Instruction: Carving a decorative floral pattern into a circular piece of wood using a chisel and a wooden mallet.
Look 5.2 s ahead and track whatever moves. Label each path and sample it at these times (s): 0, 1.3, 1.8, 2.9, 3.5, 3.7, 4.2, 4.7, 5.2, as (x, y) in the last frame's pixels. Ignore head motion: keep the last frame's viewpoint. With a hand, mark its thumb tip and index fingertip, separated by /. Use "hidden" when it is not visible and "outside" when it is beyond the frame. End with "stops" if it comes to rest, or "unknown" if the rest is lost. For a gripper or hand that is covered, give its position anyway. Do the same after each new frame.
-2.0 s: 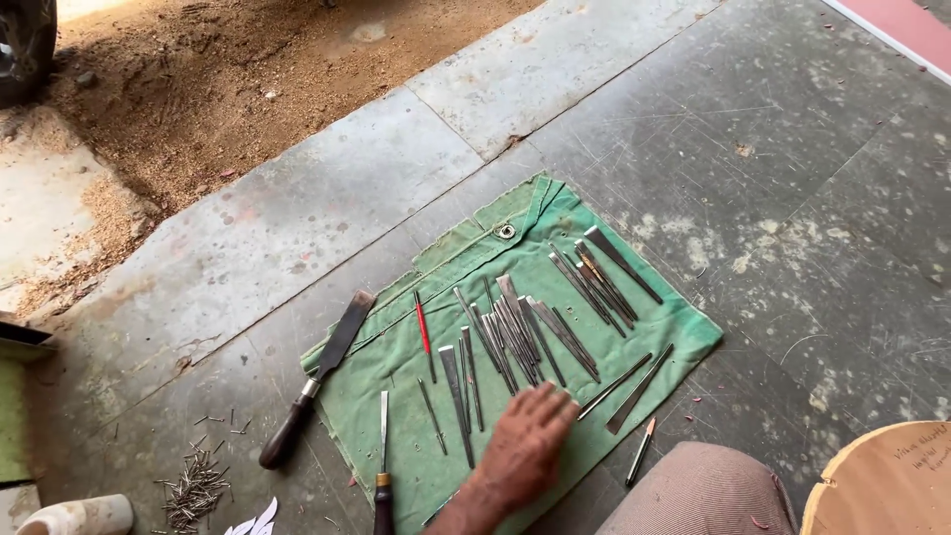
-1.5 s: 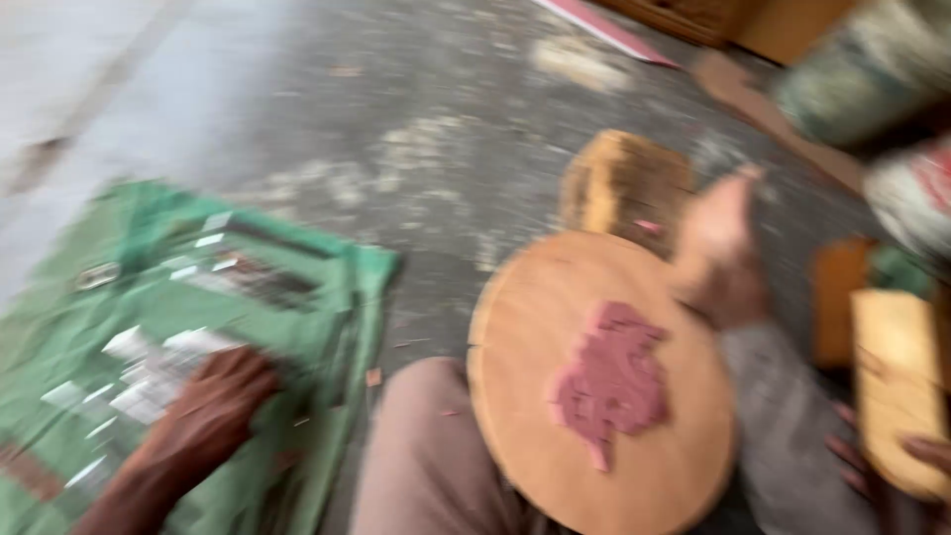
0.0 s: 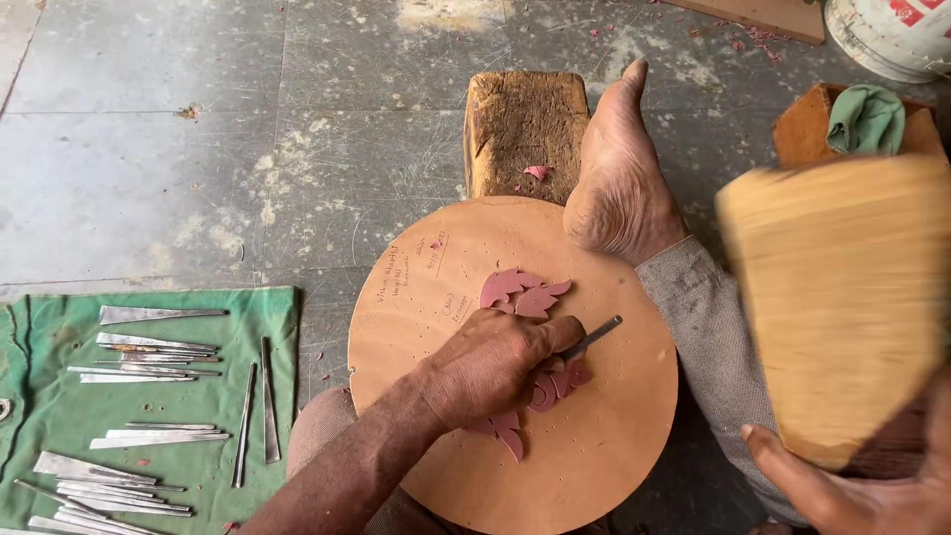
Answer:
wooden mallet: (840, 305) (731, 345) (704, 365) (793, 370) (808, 353) (853, 323) (789, 321) (717, 319) (620, 298)
steel carving chisel: (585, 342) (609, 365) (590, 369) (594, 358) (581, 352) (422, 242) (514, 308) (519, 323) hidden
left hand: (544, 372)/(563, 351) (535, 411)/(578, 363) (532, 404)/(566, 378) (539, 375)/(579, 369) (520, 391)/(588, 374) (473, 287)/(473, 264) (509, 347)/(507, 330) (510, 358)/(509, 321) (509, 366)/(514, 339)
right hand: (759, 437)/(825, 309) (751, 468)/(809, 352) (747, 478)/(792, 372) (781, 475)/(876, 365) (765, 449)/(865, 348) (827, 429)/(847, 365) unknown

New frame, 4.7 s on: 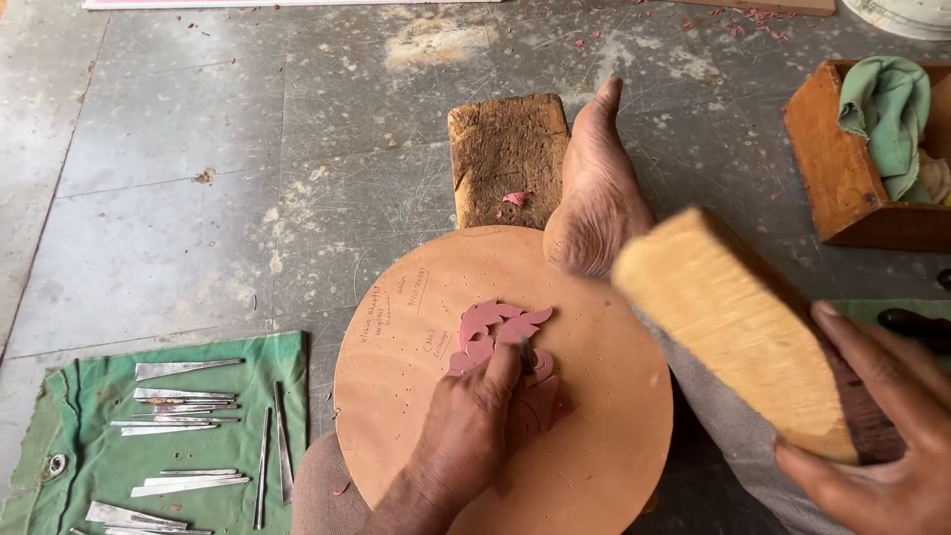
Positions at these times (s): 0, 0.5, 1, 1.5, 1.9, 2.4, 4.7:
wooden mallet: (743, 334) (616, 332) (631, 313) (643, 337) (606, 371) (661, 343) hidden
left hand: (522, 393)/(517, 355) (526, 398)/(529, 370) (527, 396)/(523, 371) (527, 393)/(517, 370) (529, 413)/(534, 374) (525, 401)/(517, 364) (296, 467)/(266, 456)
right hand: (788, 439)/(833, 308) (694, 408)/(691, 324) (689, 429)/(761, 312) (728, 429)/(735, 319) (694, 437)/(749, 351) (742, 465)/(795, 337) (537, 219)/(594, 64)

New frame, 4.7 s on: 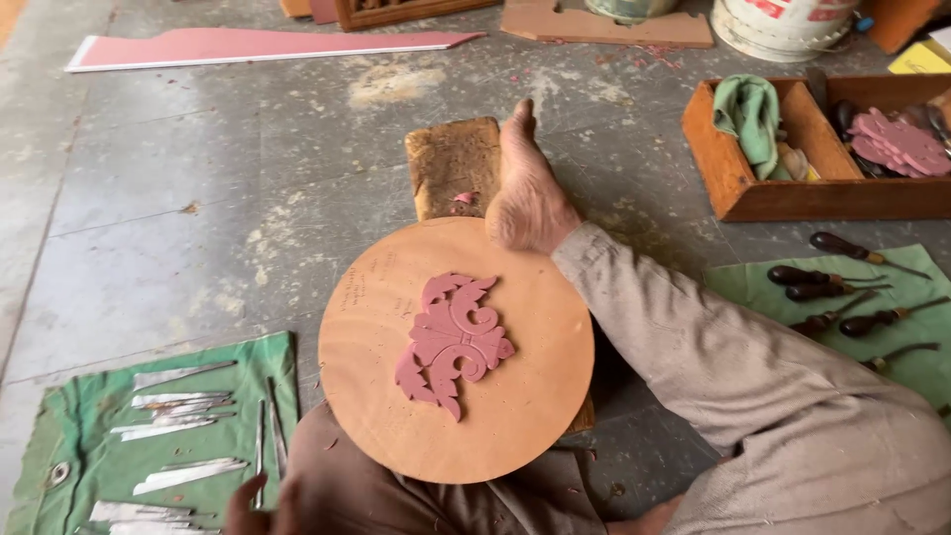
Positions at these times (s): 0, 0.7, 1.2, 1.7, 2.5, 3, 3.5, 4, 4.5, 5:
wooden mallet: hidden hidden hidden hidden (755, 355) (727, 306) (586, 291) (528, 238) (510, 263) (516, 215)
round wooden board: (456, 351) (440, 361) (466, 394) stops
pink floral carving: (453, 342) (433, 345) (506, 367) stops
thin dark chisel: hidden hidden hidden outside (339, 479) (433, 335) (435, 332) (440, 335) (445, 343) (447, 341)
left hand: (291, 482)/(261, 475) (367, 429)/(306, 377) (211, 530)/(187, 502) outside (271, 502)/(268, 493) (454, 366)/(450, 355) (455, 367)/(450, 351) (456, 367)/(449, 355) (461, 367)/(456, 358) (462, 368)/(460, 359)
right hand: (483, 222)/(523, 101) (457, 212)/(516, 110) (478, 263)/(501, 188) (518, 390)/(500, 386) (435, 223)/(480, 129) (722, 394)/(735, 312) (622, 378)/(606, 264) (572, 333)/(544, 208) (566, 325)/(522, 208) (577, 308)/(546, 193)

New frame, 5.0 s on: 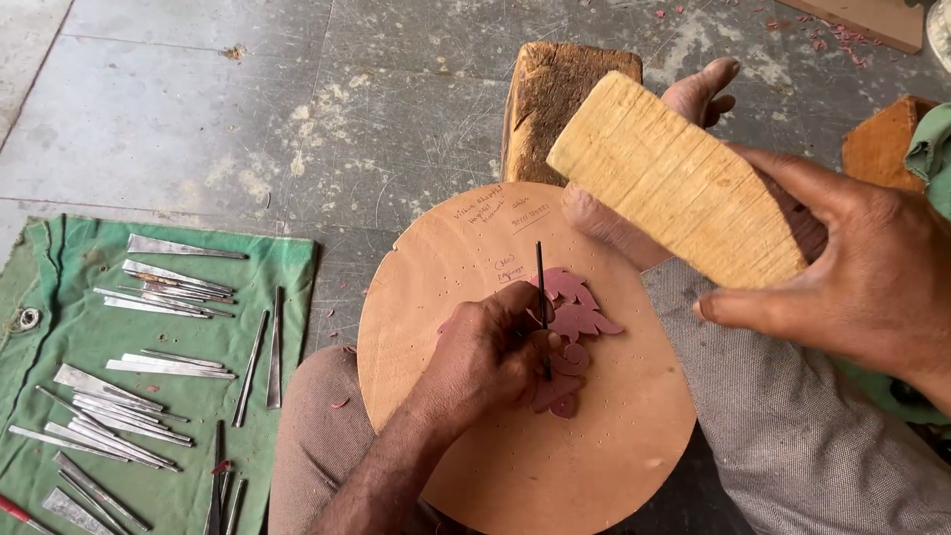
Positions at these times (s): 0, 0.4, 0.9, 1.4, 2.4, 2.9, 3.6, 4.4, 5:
wooden mallet: (684, 186) (664, 241) (691, 212) (737, 184) (728, 269) (722, 296) (836, 302) (832, 303) (823, 323)
thin dark chisel: (542, 302) (546, 314) (555, 310) (563, 311) (577, 331) (582, 345) (351, 304) (375, 256) (263, 303)
left hand: (554, 338)/(549, 326) (556, 343)/(556, 325) (560, 346)/(546, 345) (559, 355)/(558, 352) (571, 365)/(564, 374) (570, 376)/(568, 384) (373, 318)/(375, 300) (360, 230)/(370, 233) (267, 305)/(274, 303)
right hand: (717, 319)/(733, 173) (706, 321)/(715, 177) (722, 325)/(728, 184) (740, 322)/(752, 185) (765, 360)/(774, 225) (757, 376)/(792, 264) (832, 326)/(808, 280) (839, 318)/(785, 281) (824, 337)/(780, 309)

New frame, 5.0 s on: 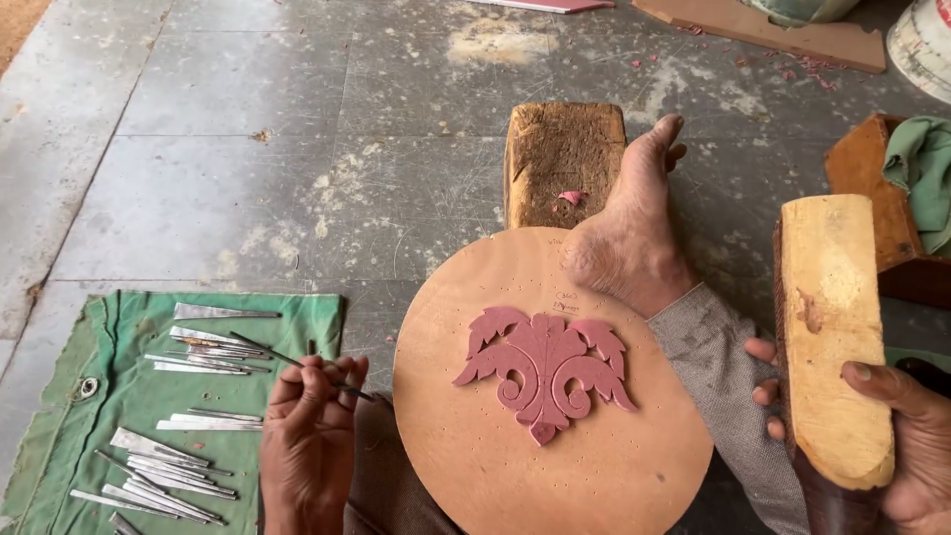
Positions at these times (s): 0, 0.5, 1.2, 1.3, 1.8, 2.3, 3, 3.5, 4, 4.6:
wooden mallet: (835, 349) (838, 351) (830, 354) (816, 351) (722, 306) (679, 248) (647, 269) (646, 261) (644, 212) (618, 266)
thin dark chisel: (305, 367) (335, 374) (542, 325) (548, 327) (555, 327) (556, 330) (552, 335) (546, 337) (542, 335) (534, 342)
left hand: (308, 368)/(314, 366) (310, 360)/(326, 366) (550, 357)/(546, 349) (556, 357)/(550, 348) (560, 357)/(555, 351) (559, 357)/(552, 356) (546, 358)/(544, 358) (548, 361)/(543, 357) (539, 363)/(534, 355) (543, 370)/(529, 376)
right hand: (835, 365)/(794, 338) (840, 369)/(792, 344) (830, 374)/(794, 344) (816, 379)/(793, 339) (725, 405)/(753, 300) (693, 359)/(722, 234) (690, 353)/(684, 220) (688, 335)/(683, 205) (679, 325)/(674, 199) (665, 331)/(640, 212)

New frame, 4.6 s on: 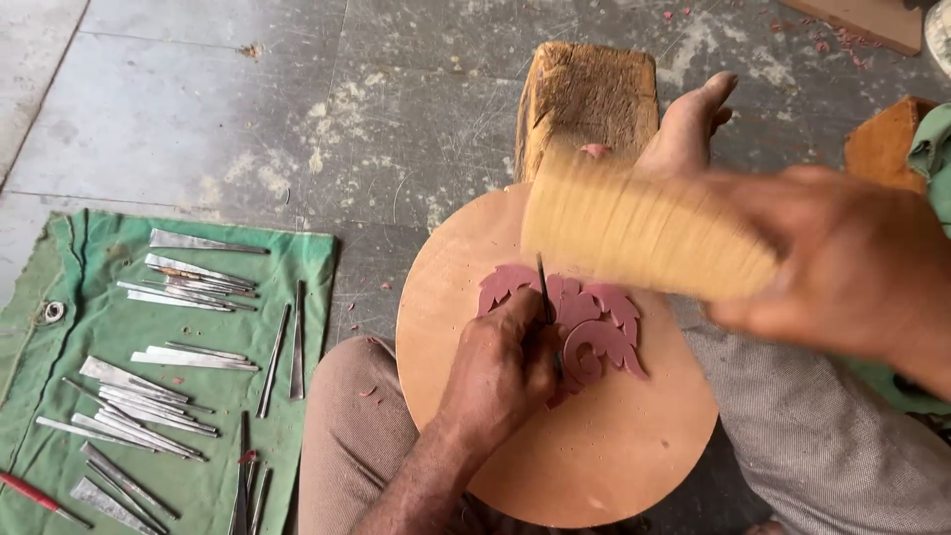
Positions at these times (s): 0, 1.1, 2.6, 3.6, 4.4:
wooden mallet: (649, 226) (802, 284) (864, 300) (791, 277) (643, 132)
thin dark chisel: (547, 302) (322, 288) (186, 386) (504, 252) (521, 254)
left hand: (555, 332)/(539, 337) (334, 287)/(335, 285) (234, 360)/(236, 371) (522, 270)/(511, 260) (535, 273)/(525, 268)
right hand: (691, 298)/(684, 167) (790, 364)/(792, 289) (882, 317)/(815, 296) (764, 334)/(790, 280) (666, 250)/(683, 95)

